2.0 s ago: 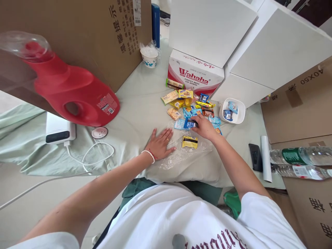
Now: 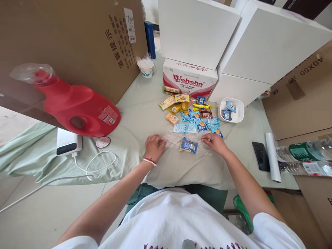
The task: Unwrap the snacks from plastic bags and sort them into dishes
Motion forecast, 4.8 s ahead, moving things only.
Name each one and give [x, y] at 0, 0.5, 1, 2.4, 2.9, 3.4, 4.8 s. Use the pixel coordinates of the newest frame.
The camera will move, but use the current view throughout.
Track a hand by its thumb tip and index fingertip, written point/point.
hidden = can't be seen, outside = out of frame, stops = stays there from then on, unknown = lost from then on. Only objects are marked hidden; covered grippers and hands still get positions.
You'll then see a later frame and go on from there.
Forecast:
yellow snack packet: [182, 147] hidden hidden hidden hidden [203, 133] [236, 117]
clear plastic wrap sheet: [186, 143] [187, 142] [186, 142] [193, 144] [179, 140] [202, 133] [236, 116]
left hand: [164, 139]/[164, 139] [183, 152]/[192, 145] [182, 150]/[190, 146] [186, 151]/[191, 148] [177, 163]/[183, 161] [157, 166]/[163, 163] [158, 165]/[164, 161]
right hand: [202, 140]/[201, 140] [191, 133]/[192, 126] [191, 144]/[185, 141] [202, 145]/[201, 146] [175, 139]/[178, 135] [207, 132]/[206, 127] [226, 122]/[224, 119]

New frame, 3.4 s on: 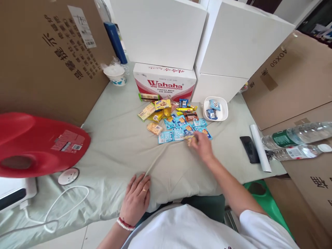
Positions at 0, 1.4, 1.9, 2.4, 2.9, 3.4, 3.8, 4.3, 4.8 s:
yellow snack packet: [191, 140] [221, 115] [222, 110] stops
clear plastic wrap sheet: [190, 140] [221, 115] [226, 121] [226, 121] [226, 121] hidden hidden hidden hidden
white square dish: [215, 109] [215, 109] [231, 125] [220, 117] [220, 117] [220, 117] [220, 117] [222, 120] [215, 107]
clear plastic wrap sheet: hidden hidden [214, 106] [218, 101] [221, 96] [211, 111] [180, 153] [151, 143] [187, 150]
clear plastic wrap sheet: hidden hidden hidden hidden [211, 102] [207, 114] [178, 143] [181, 147] [181, 147]
left hand: [146, 189]/[153, 183] [146, 188]/[153, 181] [147, 186]/[153, 181] [147, 186]/[153, 181] [147, 186]/[153, 181] [155, 174]/[158, 174] [180, 151]/[178, 150] [156, 152]/[153, 154] [181, 163]/[183, 164]
right hand: [195, 138]/[194, 132] [213, 122]/[211, 119] [235, 136]/[231, 134] unknown

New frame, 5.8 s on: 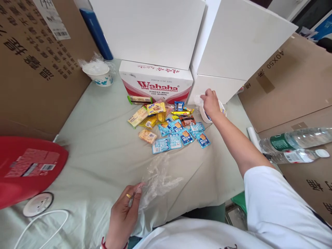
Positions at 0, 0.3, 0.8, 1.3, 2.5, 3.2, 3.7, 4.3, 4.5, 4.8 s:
clear plastic wrap sheet: [157, 181] [150, 179] [169, 177] [171, 178] [179, 173] [182, 174] [175, 178] [180, 177] [181, 176] [176, 183]
clear plastic wrap sheet: [199, 101] [193, 106] [196, 109] stops
brown snack packet: [188, 120] [188, 120] [188, 120] [188, 120] [188, 120] [188, 120] [188, 120] [187, 121] [196, 119] [170, 174]
left hand: [140, 190]/[144, 186] [133, 185]/[138, 183] [154, 175]/[160, 166] [145, 175]/[140, 171] [149, 172]/[162, 157] [165, 161]/[169, 159] [163, 173]/[164, 158] [159, 185]/[155, 168] stops
right hand: [202, 99]/[199, 100] [196, 106]/[196, 105] [182, 165]/[175, 151] [188, 161]/[191, 161] [171, 199]/[165, 194] [155, 199]/[148, 195] [182, 171]/[180, 158] [190, 123]/[189, 117] [192, 127]/[193, 120] [175, 177]/[170, 167]

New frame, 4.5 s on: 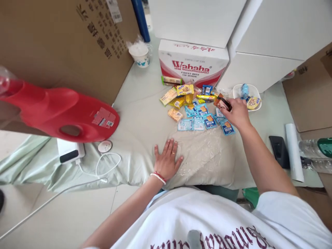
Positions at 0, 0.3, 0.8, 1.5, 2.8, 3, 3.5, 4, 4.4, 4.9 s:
clear plastic wrap sheet: [200, 154] [195, 158] [195, 158] [195, 158] [195, 158] [195, 158] [195, 158] [190, 157] [191, 156] [193, 151]
brown snack packet: [223, 104] [189, 150] [201, 143] [188, 143] stops
dark blue snack packet: [207, 90] [207, 90] [207, 90] [209, 84] [193, 141] [194, 141] [193, 144] [197, 144] stops
left hand: [181, 156]/[177, 142] [180, 156]/[176, 141] [178, 158]/[177, 142] [178, 157]/[177, 142] [178, 156]/[176, 141] [177, 156]/[176, 141] [177, 155]/[176, 141] [167, 143]/[169, 133] [168, 146]/[178, 141] [175, 160]/[186, 150]
right hand: [218, 111]/[220, 105] [194, 154]/[191, 144] [202, 150]/[200, 139] [205, 83]/[213, 84] [197, 147]/[192, 137] [198, 147]/[194, 137] [197, 148]/[193, 138] [204, 177]/[202, 163] [209, 171]/[203, 168] [211, 143]/[205, 141]

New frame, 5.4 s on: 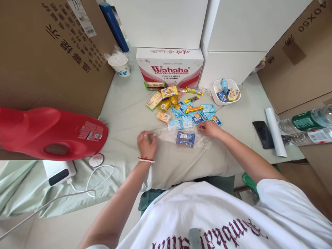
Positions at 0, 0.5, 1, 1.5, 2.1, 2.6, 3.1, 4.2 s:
clear plastic wrap sheet: [181, 137] [188, 136] [187, 136] [183, 139] [182, 138] [192, 137] [176, 133] [234, 84]
dark blue snack packet: [186, 139] [188, 139] [188, 140] [186, 141] [182, 137] [186, 135] [175, 133] hidden
left hand: [153, 135]/[153, 135] [179, 146]/[185, 138] [182, 145]/[187, 139] [183, 140]/[184, 140] [172, 134]/[168, 136] [189, 147]/[194, 140] [185, 146]/[189, 142] [149, 171]/[156, 165]
right hand: [200, 130]/[199, 131] [184, 127]/[181, 119] [179, 116]/[182, 120] [186, 135]/[183, 135] [182, 144]/[177, 143] [201, 140]/[198, 136] [182, 131]/[179, 133] [241, 80]/[235, 75]

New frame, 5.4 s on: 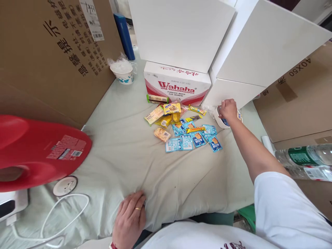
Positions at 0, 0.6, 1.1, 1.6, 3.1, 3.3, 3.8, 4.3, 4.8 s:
clear plastic wrap sheet: hidden [220, 109] [224, 112] [228, 114] stops
clear plastic wrap sheet: [210, 111] [210, 111] [210, 111] [211, 119] [183, 173] [185, 175] [187, 175] [178, 174] [184, 176]
brown snack packet: hidden [220, 109] [224, 112] [228, 114] stops
left hand: [141, 204]/[148, 198] [141, 204]/[148, 200] [142, 202]/[148, 199] [136, 207]/[137, 206] [162, 161]/[167, 169] [166, 165]/[163, 166] [171, 162]/[169, 166] [147, 165]/[145, 168] [175, 157]/[174, 153]

